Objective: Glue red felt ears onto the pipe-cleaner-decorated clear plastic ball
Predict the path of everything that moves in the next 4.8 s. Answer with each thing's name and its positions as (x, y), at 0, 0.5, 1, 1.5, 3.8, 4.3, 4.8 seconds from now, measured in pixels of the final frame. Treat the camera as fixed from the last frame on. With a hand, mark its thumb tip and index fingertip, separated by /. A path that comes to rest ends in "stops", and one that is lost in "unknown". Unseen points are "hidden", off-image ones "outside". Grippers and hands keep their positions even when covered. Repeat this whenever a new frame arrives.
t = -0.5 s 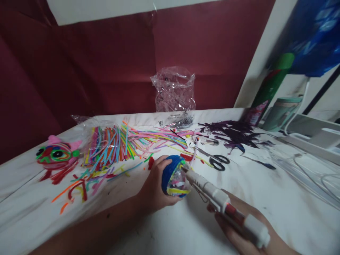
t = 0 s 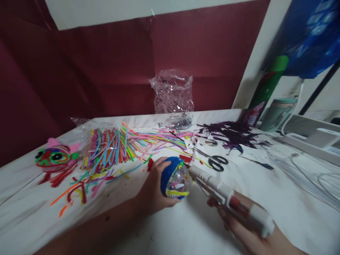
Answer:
clear plastic ball decorated with pipe cleaners: (175, 178) (175, 178) (175, 179) (174, 180) (168, 173) (171, 176) (173, 177)
white hot glue gun: (231, 200) (226, 198) (231, 199) (211, 180) (231, 183) (219, 211) (216, 210)
left hand: (177, 197)/(170, 163) (176, 198)/(170, 163) (177, 198)/(170, 163) (173, 193)/(177, 173) (171, 188)/(158, 157) (173, 192)/(163, 160) (175, 194)/(165, 161)
right hand: (220, 208)/(213, 211) (218, 209)/(214, 213) (219, 208)/(210, 208) (205, 184)/(204, 183) (218, 189)/(211, 187) (211, 217)/(205, 218) (210, 221)/(206, 207)

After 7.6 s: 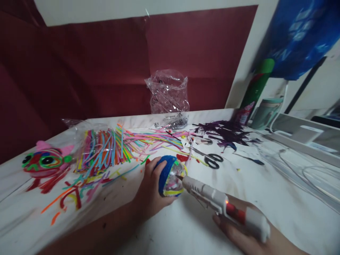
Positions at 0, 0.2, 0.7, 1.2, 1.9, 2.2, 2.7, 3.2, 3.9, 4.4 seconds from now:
white hot glue gun: (223, 205) (224, 206) (222, 205) (221, 200) (222, 202) (223, 202) (224, 198) (224, 199) (221, 206) (218, 211)
right hand: (217, 217)/(216, 215) (216, 218)/(212, 210) (216, 215)/(216, 216) (213, 215)/(213, 215) (214, 214)/(215, 210) (214, 210)/(216, 216) (214, 208)/(218, 218) (214, 206)/(219, 218) (214, 219)/(209, 208) (211, 223)/(206, 214)

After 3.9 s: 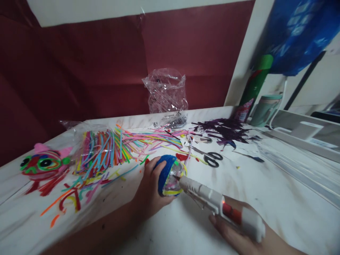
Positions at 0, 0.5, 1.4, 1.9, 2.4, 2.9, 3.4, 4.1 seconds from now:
clear plastic ball decorated with pipe cleaners: (171, 176) (171, 175) (172, 175) (171, 175) (172, 175) (171, 175) (170, 175) (161, 168)
white hot glue gun: (220, 205) (217, 211) (211, 215) (211, 214) (217, 209) (219, 201) (221, 200) (219, 195)
left hand: (172, 192)/(166, 163) (172, 191)/(166, 163) (172, 190)/(166, 163) (173, 190)/(166, 162) (174, 191)/(166, 162) (173, 191)/(166, 162) (172, 191)/(164, 161) (160, 185)/(154, 153)
right hand: (213, 219)/(208, 207) (210, 223)/(205, 213) (209, 224)/(209, 237) (206, 228)/(203, 223) (209, 223)/(206, 210) (209, 213)/(212, 215) (211, 209)/(216, 219) (220, 201)/(221, 199)

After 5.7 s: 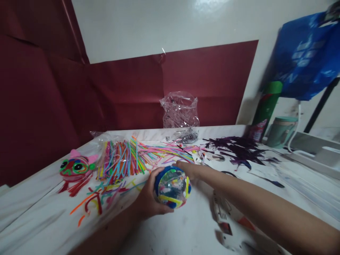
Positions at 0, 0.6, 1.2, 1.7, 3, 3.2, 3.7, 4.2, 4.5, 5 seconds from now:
clear plastic ball decorated with pipe cleaners: (173, 187) (176, 192) (178, 193) stops
red triangular felt ear: hidden (189, 160) (180, 170) (175, 170) (172, 177) (173, 177) (172, 174) (173, 178) (172, 181) (173, 178)
left hand: (172, 214)/(163, 170) (176, 219)/(170, 173) (177, 220)/(169, 173) (177, 218)/(168, 174) (178, 219)/(170, 174) (176, 203)/(172, 174) (178, 198)/(172, 172) (177, 201)/(169, 172) (178, 202)/(171, 174) (170, 186)/(169, 182)
right hand: (175, 180)/(173, 175) (190, 162)/(188, 159) (177, 175)/(183, 177) (174, 172)/(179, 176) (177, 177)/(177, 181) (177, 177)/(177, 182) (192, 178)/(187, 168) (186, 191)/(180, 173) (179, 186)/(175, 177) (178, 180)/(179, 184)

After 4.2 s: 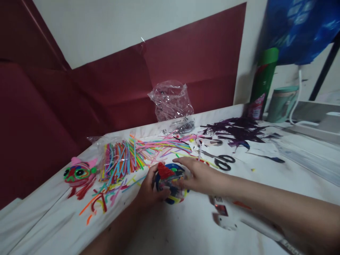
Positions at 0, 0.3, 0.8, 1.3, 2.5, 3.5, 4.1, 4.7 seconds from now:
left hand: (169, 192)/(163, 165) (170, 194)/(164, 168) (162, 180)/(162, 175) (163, 177)/(163, 178) (164, 180)/(164, 176) (162, 178)/(163, 179) stops
right hand: (177, 182)/(172, 165) (170, 178)/(166, 170) (169, 172)/(170, 176) (169, 171)/(172, 177) (164, 169)/(168, 174) (165, 169)/(169, 175) (162, 171)/(167, 175) (161, 171)/(170, 174)

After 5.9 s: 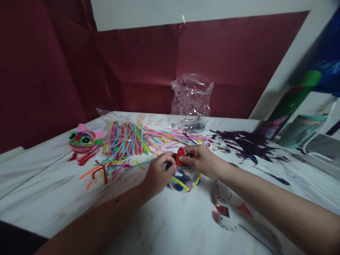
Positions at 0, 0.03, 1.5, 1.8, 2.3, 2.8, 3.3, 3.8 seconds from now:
left hand: (175, 167)/(175, 167) (175, 167)/(175, 167) (175, 166)/(177, 166) (176, 164)/(179, 164) (179, 169)/(181, 164) (178, 166)/(180, 166) (178, 170)/(180, 165) (176, 170)/(175, 159)
right hand: (179, 159)/(186, 163) (179, 159)/(185, 163) (180, 160)/(182, 165) (181, 159)/(185, 165) (182, 160)/(185, 165) (182, 160)/(188, 165) (181, 161)/(185, 165) (191, 155)/(192, 160)

